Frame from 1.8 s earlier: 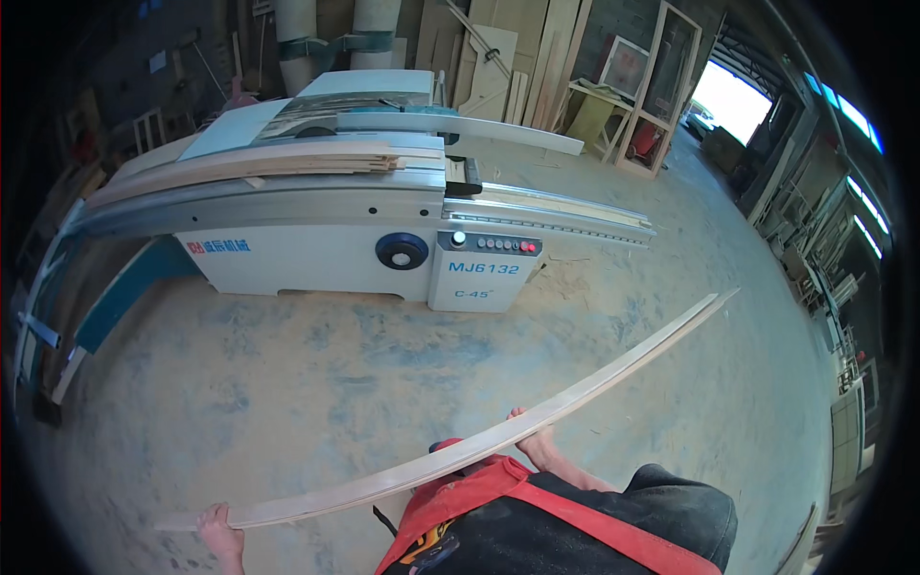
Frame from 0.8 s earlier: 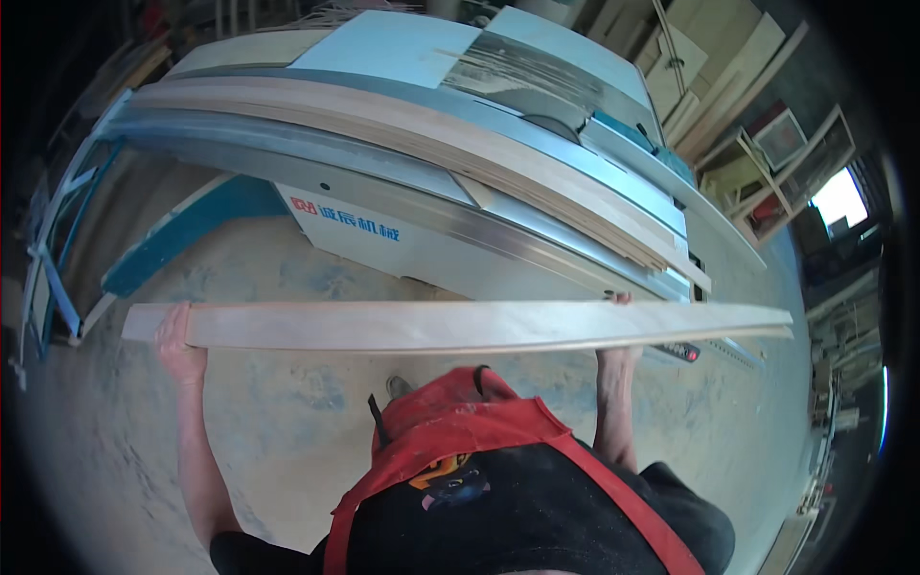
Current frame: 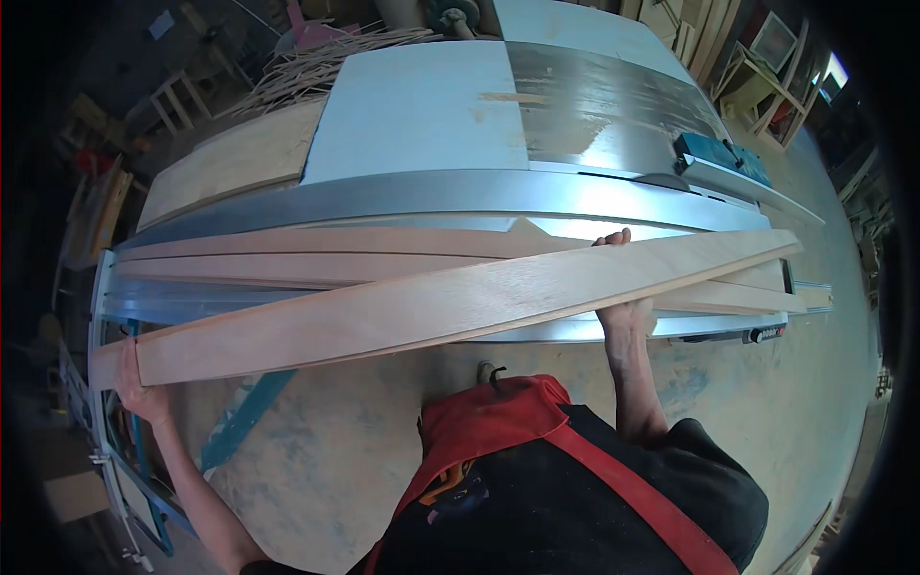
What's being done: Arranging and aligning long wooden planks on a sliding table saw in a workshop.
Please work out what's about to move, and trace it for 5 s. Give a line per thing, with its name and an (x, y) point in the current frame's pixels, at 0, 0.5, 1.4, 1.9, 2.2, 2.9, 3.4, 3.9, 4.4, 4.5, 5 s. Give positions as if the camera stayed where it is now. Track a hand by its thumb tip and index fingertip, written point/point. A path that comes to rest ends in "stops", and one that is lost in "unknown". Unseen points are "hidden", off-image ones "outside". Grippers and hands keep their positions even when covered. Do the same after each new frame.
long pale plywood plank: (438, 302) (311, 199) (316, 190) (428, 198) (510, 199) (521, 207) (498, 201) (514, 208) (584, 200) (595, 213) (675, 217)
long orange-tan plank: (446, 338) (315, 219) (317, 201) (428, 215) (508, 219) (519, 223) (500, 219) (517, 225) (584, 217) (596, 230) (675, 231)
metal sliding saw table: (446, 216) (446, 216) (446, 216) (446, 216) (446, 216) (505, 244) (491, 231) (502, 248) (577, 237) (587, 244) (657, 243)
left hand: (144, 357)/(133, 338) (178, 238)/(176, 211) (269, 204)/(286, 174) (322, 215)/(336, 183) (317, 218)/(338, 181) (303, 220)/(299, 229) (296, 223)/(294, 231) (320, 222)/(326, 218) (396, 209)/(421, 187) (399, 221)/(424, 200) (448, 223)/(472, 200)
right hand: (650, 258)/(630, 226) (570, 201)/(549, 188) (348, 186)/(336, 200) (472, 327)/(462, 337) (557, 356)/(541, 360) (599, 333)/(592, 345) (597, 304)/(618, 324) (618, 331)/(624, 342) (631, 327)/(636, 329) (639, 331)/(644, 334) (667, 323)/(671, 325)

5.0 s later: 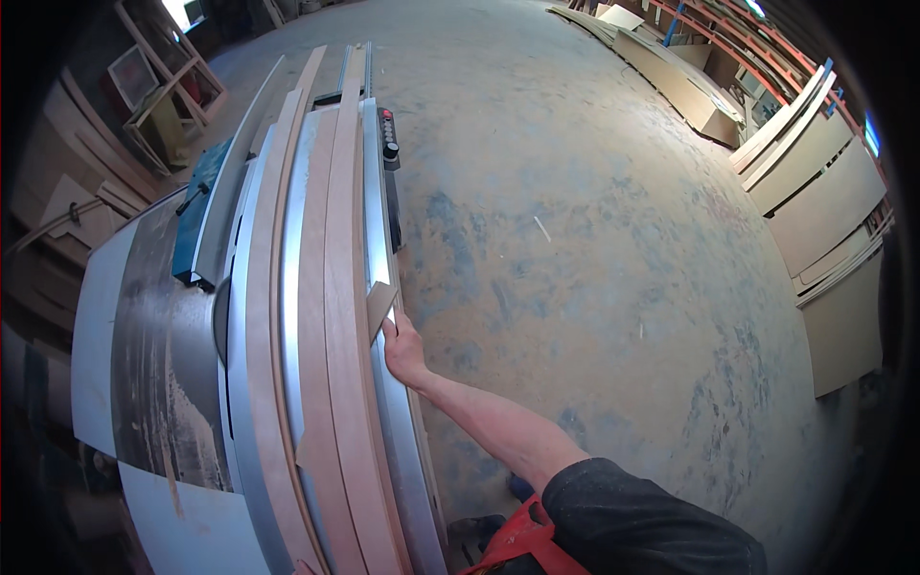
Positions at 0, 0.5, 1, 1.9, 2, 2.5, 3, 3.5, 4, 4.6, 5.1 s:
long pale plywood plank: (260, 302) (258, 279) (264, 274) (290, 145) (291, 130) (302, 98) (316, 71) (327, 58) (329, 49) (314, 64) (307, 58)
long orange-tan plank: (276, 302) (261, 297) (278, 307) (296, 202) (298, 187) (309, 147) (315, 122) (329, 100) (328, 90) (325, 115) (325, 115)
metal sliding saw table: (293, 338) (288, 293) (292, 278) (312, 128) (314, 107) (320, 84) (333, 54) (303, 224) stops
left hand: outside/(300, 561) (288, 520)/(273, 493) (300, 454)/(269, 424) (293, 227)/(275, 201) (299, 199)/(281, 178) (299, 151)/(285, 137) (321, 98)/(301, 89) (329, 82)/(311, 74) (335, 39)/(325, 39) (355, 42)/(348, 43) (311, 65)/(302, 72)
right hand: (386, 321)/(388, 307) (377, 249)/(383, 239) (370, 206)/(373, 200) (374, 92)/(375, 91) (371, 78)/(372, 77) (374, 69)/(374, 70) (377, 44)/(377, 44) (396, 20)/(395, 23) (337, 28)/(331, 30) (334, 30)/(323, 31) (325, 43)/(315, 44)

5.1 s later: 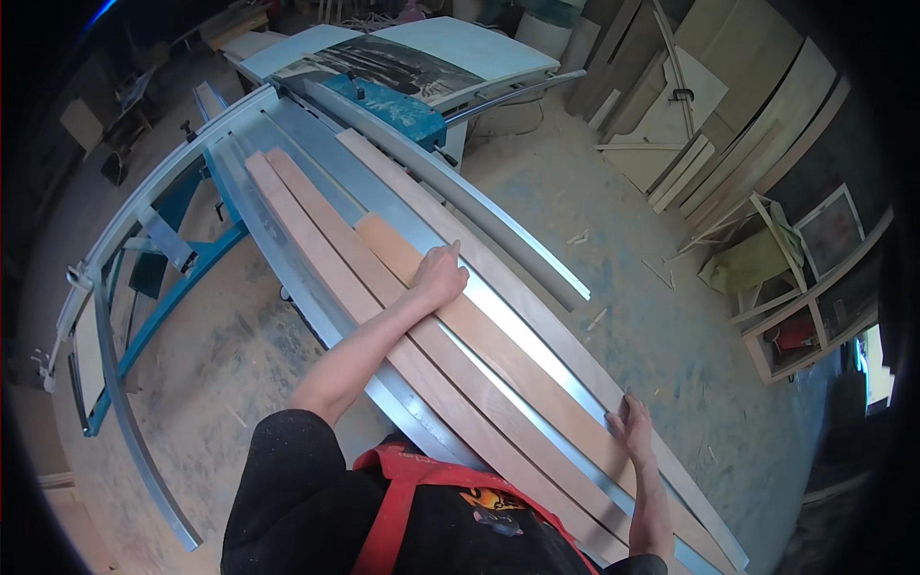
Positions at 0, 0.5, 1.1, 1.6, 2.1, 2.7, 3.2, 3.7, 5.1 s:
long pale plywood plank: (535, 313) (519, 269) (500, 253) (490, 243) (464, 212) (436, 195) (427, 193) (429, 192) (439, 209)
left hand: (459, 269)/(453, 245) (434, 212)/(415, 195) (434, 197)/(426, 193) (415, 194)/(405, 184) (404, 175)/(393, 166) (376, 159)/(370, 154) (377, 163)/(369, 158) (380, 157)/(376, 156) (372, 162)/(371, 158)
right hand: (610, 417)/(628, 399) (624, 394)/(644, 383) (632, 372)/(638, 378) (624, 394)/(641, 376) (605, 360)/(626, 343) (574, 333)/(599, 318) (566, 338)/(587, 322) (515, 277)/(506, 258) (501, 277)/(493, 258)

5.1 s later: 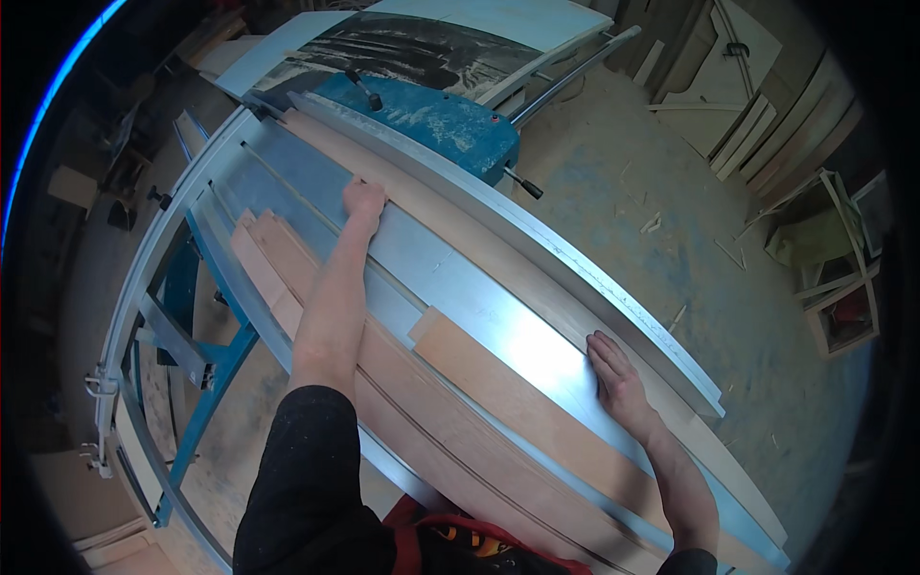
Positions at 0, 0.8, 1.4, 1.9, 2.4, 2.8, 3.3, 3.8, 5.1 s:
long pale plywood plank: (496, 262) (489, 253) (514, 267) (517, 275) (522, 280) (504, 272) (500, 272) (475, 249) (483, 270)
left hand: (378, 187)/(376, 180) (378, 183)/(373, 187) (446, 227)/(422, 222) (417, 217)/(402, 218) (400, 198)/(391, 200) (397, 197)/(387, 197) (404, 202)/(393, 202) (386, 188)/(372, 188) (385, 209)/(378, 206)
right hand: (601, 371)/(591, 347) (551, 326)/(537, 300) (504, 286)/(484, 257) (517, 302)/(502, 278) (604, 369)/(592, 346) (595, 367)/(579, 343) (596, 370)/(582, 347) (573, 350)/(558, 328) (519, 319)/(503, 298)

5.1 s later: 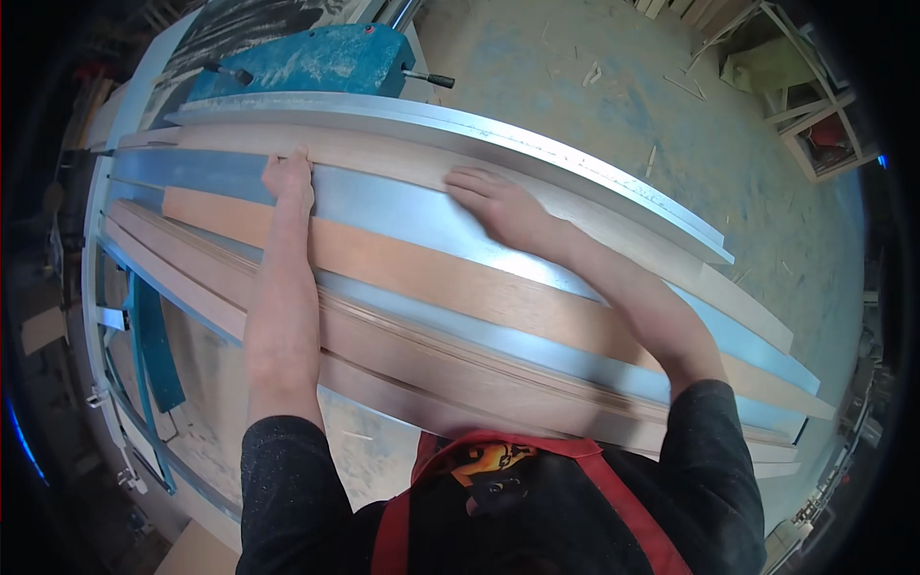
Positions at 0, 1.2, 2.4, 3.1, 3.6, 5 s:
long pale plywood plank: (424, 167) (460, 167) (385, 137) (311, 117) (281, 117) (288, 114)
left hand: (303, 146)/(296, 147) (369, 148)/(357, 145) (319, 131)/(306, 130) (283, 129)/(272, 130) (255, 129)/(245, 131) (278, 130)/(267, 130)
right hand: (479, 207)/(452, 189) (462, 191)/(441, 174) (773, 335)/(773, 332) (739, 329)/(737, 320) (726, 321)/(724, 308) (698, 288)/(701, 312)

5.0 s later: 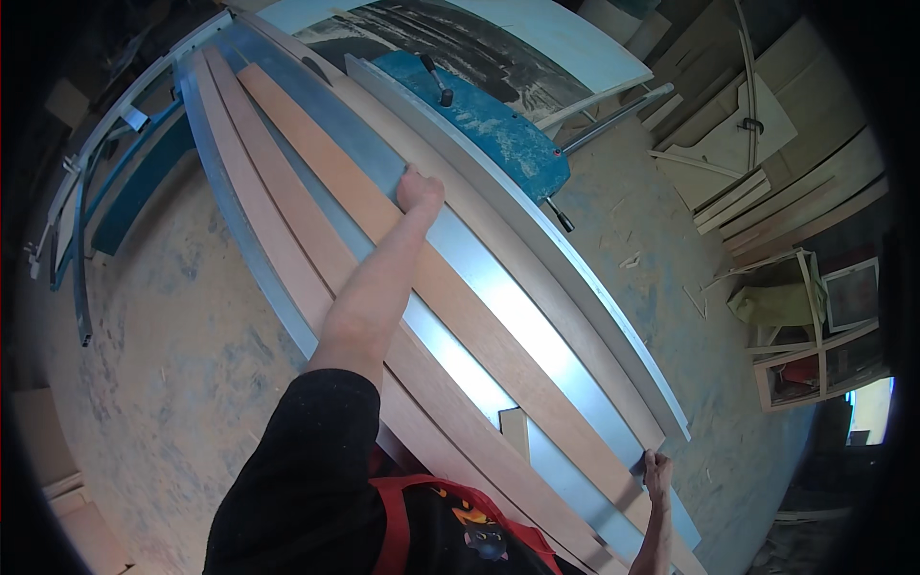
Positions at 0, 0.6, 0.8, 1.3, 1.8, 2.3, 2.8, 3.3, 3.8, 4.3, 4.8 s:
long pale plywood plank: (431, 170) (417, 152) (418, 155) (418, 165) (402, 143) (392, 128) (368, 101) stops
stacked bundle of long pinkish planks: (388, 367) (388, 367) (388, 367) (388, 367) (388, 367) (388, 367) (388, 367) (388, 367) (341, 308) (298, 325) (298, 313)
short wooden push stick: (516, 438) (516, 438) (516, 438) (516, 438) (516, 438) (516, 438) (516, 438) (516, 438) (353, 275) (319, 280) (320, 280)
metal sliding saw table: (448, 259) (448, 259) (448, 259) (448, 259) (448, 259) (448, 259) (360, 246) (337, 232) (327, 242) stops
left hand: (430, 181)/(417, 171) (422, 172)/(407, 163) (449, 201)/(430, 187) (443, 202)/(433, 191) (423, 175)/(414, 165) (453, 225)/(438, 195) (321, 382)/(314, 355) (303, 358)/(303, 338) (297, 356)/(301, 340) (285, 374)/(300, 355) (287, 383)/(309, 352)
right hand: (650, 449)/(646, 467) (625, 427)/(625, 444) (619, 413)/(619, 429) (590, 377)/(593, 393) (563, 325)/(567, 344) (539, 300)/(543, 320) (521, 266)/(530, 284) (498, 288)/(507, 303) (430, 373)/(454, 388) (383, 413)/(407, 430) (395, 410)/(415, 424)

